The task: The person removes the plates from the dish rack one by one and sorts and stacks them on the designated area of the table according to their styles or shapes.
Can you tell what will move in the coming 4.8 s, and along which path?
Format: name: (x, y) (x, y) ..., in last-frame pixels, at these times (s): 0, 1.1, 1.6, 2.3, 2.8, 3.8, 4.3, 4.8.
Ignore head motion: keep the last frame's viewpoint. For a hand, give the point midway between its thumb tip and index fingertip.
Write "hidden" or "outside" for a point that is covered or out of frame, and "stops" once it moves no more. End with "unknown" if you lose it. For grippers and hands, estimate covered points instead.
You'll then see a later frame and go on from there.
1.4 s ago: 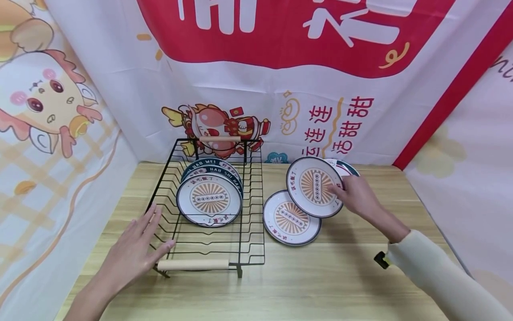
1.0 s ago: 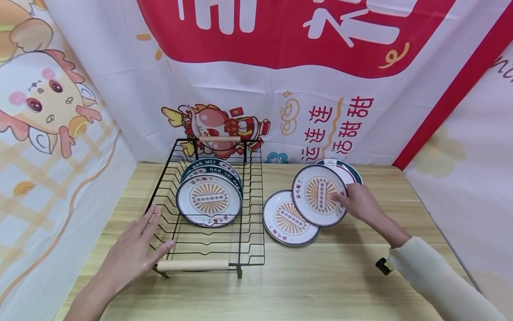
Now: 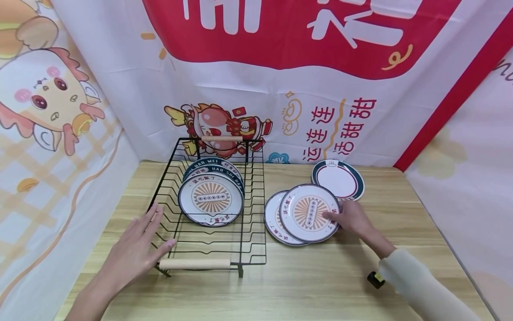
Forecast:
white plate with orange sunburst: (310, 213) (293, 216) (291, 215) (286, 226) stops
right hand: (323, 216) (310, 220) (311, 215) (309, 195) (268, 178) (214, 183) (209, 185) (214, 190)

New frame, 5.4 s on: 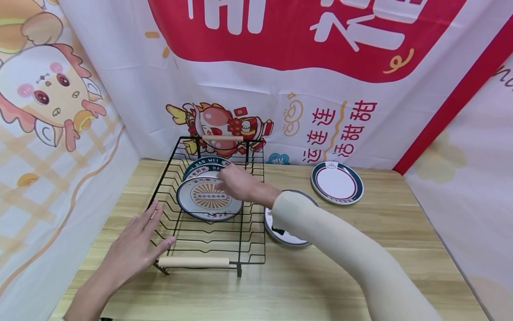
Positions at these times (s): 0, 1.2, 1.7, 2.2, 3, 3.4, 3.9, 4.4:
white plate with orange sunburst: (209, 195) (235, 169) (270, 161) (303, 166) (320, 188) (320, 194) (319, 201) (315, 208)
right hand: (214, 190) (247, 166) (283, 161) (315, 167) (332, 186) (332, 192) (331, 199) (326, 207)

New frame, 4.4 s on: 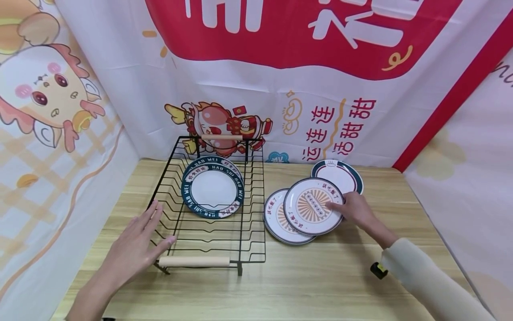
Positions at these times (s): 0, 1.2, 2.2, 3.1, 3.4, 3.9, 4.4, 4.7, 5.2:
white plate with orange sunburst: (314, 206) (298, 213) (291, 213) (286, 220) stops
right hand: (326, 205) (313, 220) (309, 222) (305, 197) (285, 176) (242, 174) (223, 174) (221, 177) (217, 173)

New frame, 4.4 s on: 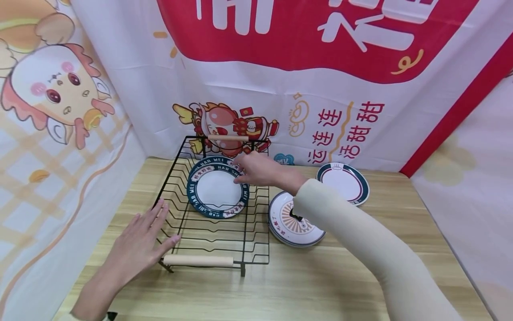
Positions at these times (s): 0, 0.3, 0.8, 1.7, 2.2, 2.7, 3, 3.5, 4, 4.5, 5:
plate with teal lettered rim: (218, 190) (218, 190) (218, 190) (218, 189) (218, 181) (234, 168) (250, 163) (285, 166) (329, 176) (366, 195) (385, 226)
right hand: (229, 174) (226, 177) (223, 173) (227, 180) (232, 174) (249, 166) (263, 163) (300, 166) (342, 178) (379, 201) (399, 228)

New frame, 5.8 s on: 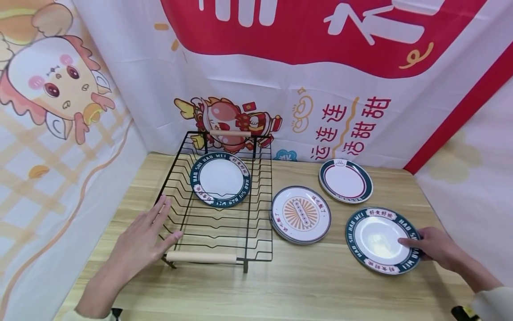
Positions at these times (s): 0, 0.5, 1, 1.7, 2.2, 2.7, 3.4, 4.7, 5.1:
plate with teal lettered rim: (383, 240) (378, 243) (374, 242) (370, 242) (379, 243) stops
right hand: (396, 242) (390, 245) (390, 249) (394, 247) (390, 212) (344, 190) (273, 173) (225, 165) (229, 169)

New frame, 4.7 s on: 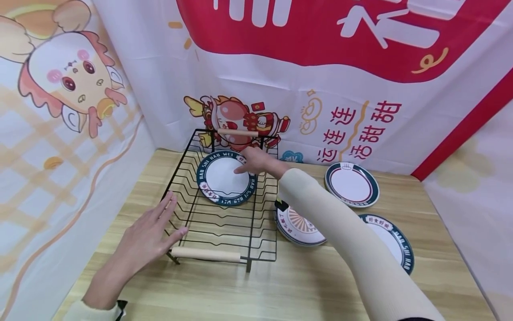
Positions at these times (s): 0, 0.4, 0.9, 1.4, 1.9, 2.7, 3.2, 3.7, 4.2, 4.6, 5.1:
plate with teal lettered rim: (227, 178) (227, 178) (227, 177) (230, 171) (245, 152) (321, 160) (364, 187) (391, 220) (400, 235) (400, 243) (396, 246)
right hand: (231, 163) (235, 168) (238, 170) (240, 164) (262, 154) (338, 166) (379, 193) (410, 226) (417, 241) (417, 248) (411, 255)

